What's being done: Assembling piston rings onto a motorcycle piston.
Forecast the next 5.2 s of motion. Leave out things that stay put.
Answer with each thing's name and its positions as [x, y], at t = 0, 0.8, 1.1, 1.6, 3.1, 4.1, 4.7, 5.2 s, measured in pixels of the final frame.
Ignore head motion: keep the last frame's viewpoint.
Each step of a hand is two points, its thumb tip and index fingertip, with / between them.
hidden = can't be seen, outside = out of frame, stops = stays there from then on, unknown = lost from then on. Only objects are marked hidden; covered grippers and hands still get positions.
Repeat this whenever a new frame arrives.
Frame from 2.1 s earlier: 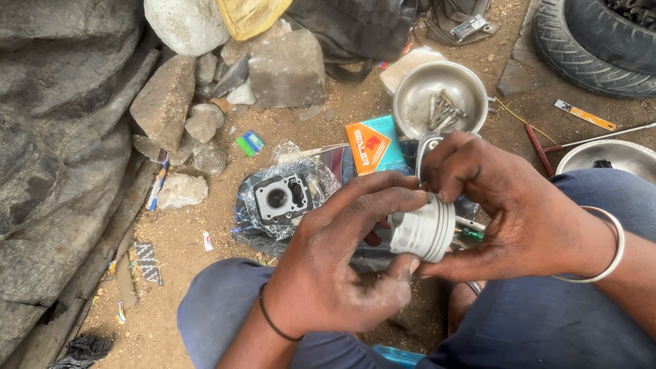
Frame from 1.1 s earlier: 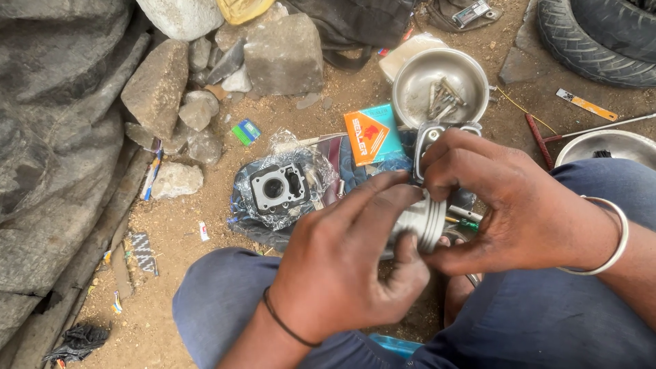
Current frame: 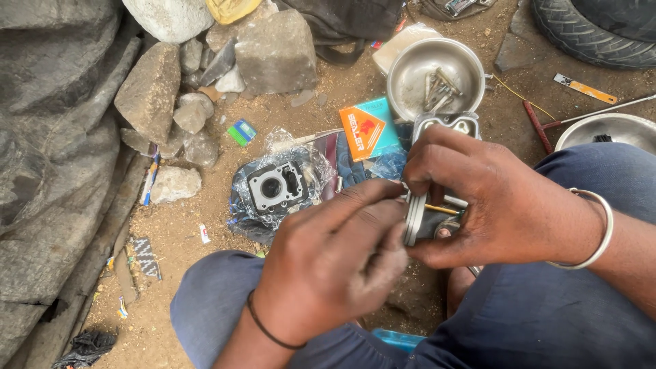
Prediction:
silver piston: [412, 216] [409, 214] [406, 218] [406, 219] [407, 218] [405, 218] [409, 219] [389, 199]
left hand: [397, 236]/[395, 207] [400, 250]/[389, 225] [389, 233]/[385, 216] [390, 237]/[388, 216] [388, 231]/[390, 209] [388, 233]/[387, 213] [389, 228]/[390, 198] [380, 219]/[382, 172]
right hand: [422, 249]/[415, 190] [421, 248]/[413, 193] [416, 252]/[416, 192] [416, 249]/[414, 195] [414, 256]/[404, 190] [412, 257]/[404, 192] [421, 252]/[420, 191] [412, 262]/[406, 155]

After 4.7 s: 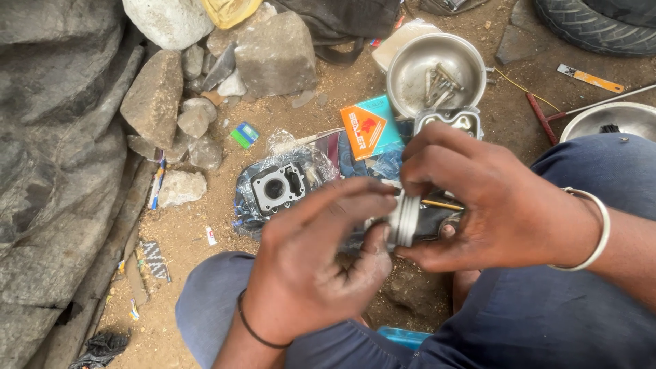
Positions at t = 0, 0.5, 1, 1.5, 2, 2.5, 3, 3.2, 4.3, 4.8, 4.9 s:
silver piston: [402, 218] [381, 199] [386, 203] [390, 209] [393, 215] [400, 222] [400, 224] [398, 227] [204, 181] [253, 182] [270, 177]
left hand: [381, 229]/[381, 199] [371, 219]/[375, 172] [372, 215]/[375, 177] [369, 212]/[383, 184] [372, 214]/[384, 191] [378, 218]/[386, 197] [378, 219]/[385, 199] [374, 216]/[383, 195] [155, 181]/[203, 160] [208, 185]/[247, 157] [231, 180]/[257, 153]
right hand: [416, 251]/[412, 190] [405, 262]/[394, 155] [401, 253]/[382, 164] [408, 260]/[381, 172] [417, 263]/[378, 179] [425, 261]/[383, 186] [429, 260]/[384, 189] [431, 257]/[385, 192] [384, 201]/[381, 196] [389, 160]/[382, 157] [395, 168]/[383, 158]

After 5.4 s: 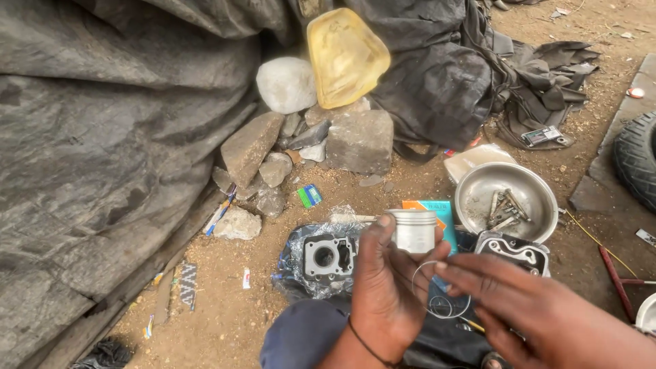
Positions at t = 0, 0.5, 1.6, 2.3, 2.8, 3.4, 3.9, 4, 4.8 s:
silver piston: [412, 230] [424, 225] [443, 221] [431, 220] [430, 216] [433, 214] [434, 215] [434, 215] [441, 214]
thin metal piston ring: [442, 290] [507, 280] [482, 270] [503, 253] [488, 238] [469, 248] stops
left hand: [380, 219]/[405, 216] [400, 219]/[411, 203] [424, 235]/[417, 198] [412, 222]/[410, 199] [409, 218]/[409, 196] [416, 222]/[410, 192] [417, 222]/[412, 193] [418, 222]/[413, 192] [419, 220]/[418, 190]
right hand: [483, 319]/[443, 270] [530, 276]/[510, 249] [510, 284]/[524, 263] [518, 278]/[557, 269] [516, 256]/[539, 239] [492, 268]/[513, 250] [495, 265]/[517, 250] [496, 267]/[517, 248] [501, 264]/[521, 243]

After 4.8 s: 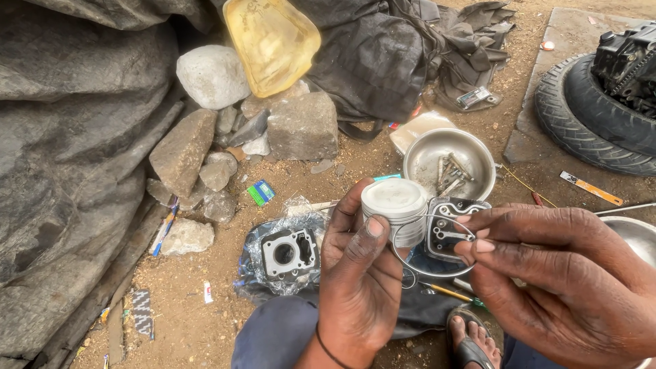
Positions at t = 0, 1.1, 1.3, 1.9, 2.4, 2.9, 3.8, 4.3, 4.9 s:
silver piston: [396, 210] [391, 210] [392, 208] [392, 208] [393, 209] [397, 212] [401, 221] [402, 223] [375, 207]
thin metal piston ring: [435, 246] [432, 249] [433, 249] [434, 248] [434, 249] [437, 249] [435, 240] [428, 220] [438, 228]
left hand: [372, 223]/[369, 185] [371, 220]/[365, 185] [371, 222]/[364, 184] [371, 222]/[364, 184] [372, 222]/[366, 184] [374, 220]/[371, 183] [358, 210]/[399, 191] [363, 209]/[403, 194] [358, 218]/[343, 191]
right hand: [466, 259]/[485, 236] [466, 261]/[485, 244] [463, 268]/[481, 249] [465, 267]/[483, 245] [465, 264]/[484, 245] [462, 263]/[485, 245] [452, 230]/[458, 216] [464, 222]/[446, 204] [482, 223]/[475, 200]

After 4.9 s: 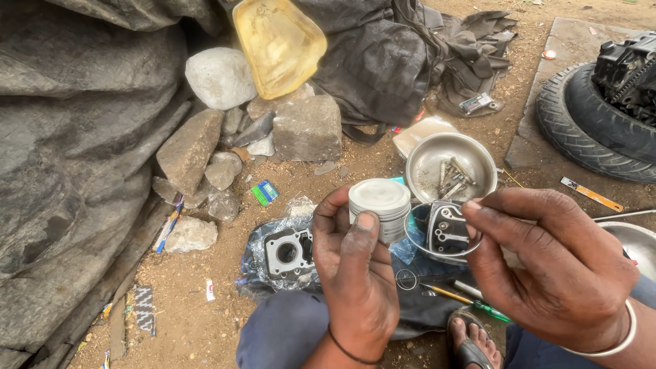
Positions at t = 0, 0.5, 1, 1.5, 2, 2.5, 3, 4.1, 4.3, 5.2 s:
silver piston: [379, 208] [382, 206] [380, 199] [383, 198] [388, 197] [394, 196] [404, 210] [411, 216] [406, 214] [379, 206]
thin metal piston ring: [442, 229] [442, 226] [440, 221] [447, 221] [452, 218] [449, 227] [460, 230] [441, 241] [443, 251] [469, 206]
left hand: [363, 218]/[348, 191] [371, 221]/[347, 191] [373, 219]/[346, 190] [386, 222]/[345, 190] [382, 219]/[353, 187] [390, 219]/[357, 188] [388, 220]/[368, 188] [381, 207]/[411, 188] [387, 212]/[411, 188] [395, 210]/[374, 186]
right hand: [485, 224]/[478, 201] [477, 224]/[476, 203] [476, 217]/[474, 198] [482, 217]/[483, 193] [488, 206]/[491, 186] [458, 206]/[451, 197] [464, 209]/[459, 200] [458, 235]/[440, 215] [440, 255]/[437, 220] [456, 194]/[437, 190]

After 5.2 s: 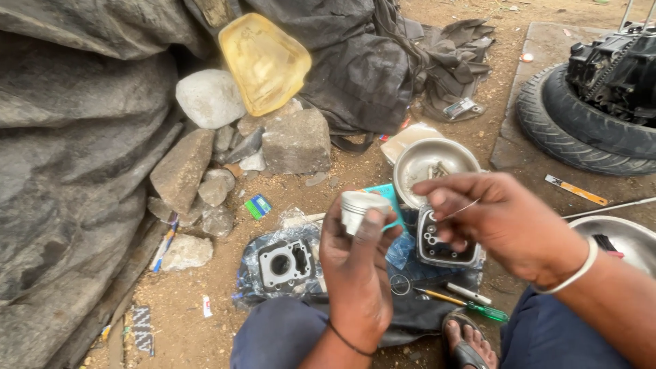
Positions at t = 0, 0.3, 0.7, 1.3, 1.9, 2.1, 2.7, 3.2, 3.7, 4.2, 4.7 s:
silver piston: [364, 212] [356, 208] [393, 218] [374, 205] [385, 210] stops
thin metal piston ring: [453, 207] [436, 244] [413, 227] [393, 247] [428, 219] [426, 216] [417, 239] [418, 242] [418, 249] [420, 248] [422, 247]
left hand: [378, 215]/[359, 193] [346, 200]/[355, 199] [377, 206]/[400, 206] [351, 196]/[383, 199] [381, 200]/[382, 187] [362, 197]/[388, 192] [381, 221]/[370, 182] [395, 235]/[372, 187] [417, 233]/[368, 186] stops
right hand: [439, 196]/[422, 193] [406, 241]/[391, 210] [414, 223]/[398, 197] [419, 291]/[397, 247] [450, 254]/[445, 234] [442, 252]/[436, 230] [441, 274]/[435, 250] [440, 278]/[432, 255] [446, 281]/[435, 262] [444, 278]/[439, 256] [451, 274]/[444, 254]

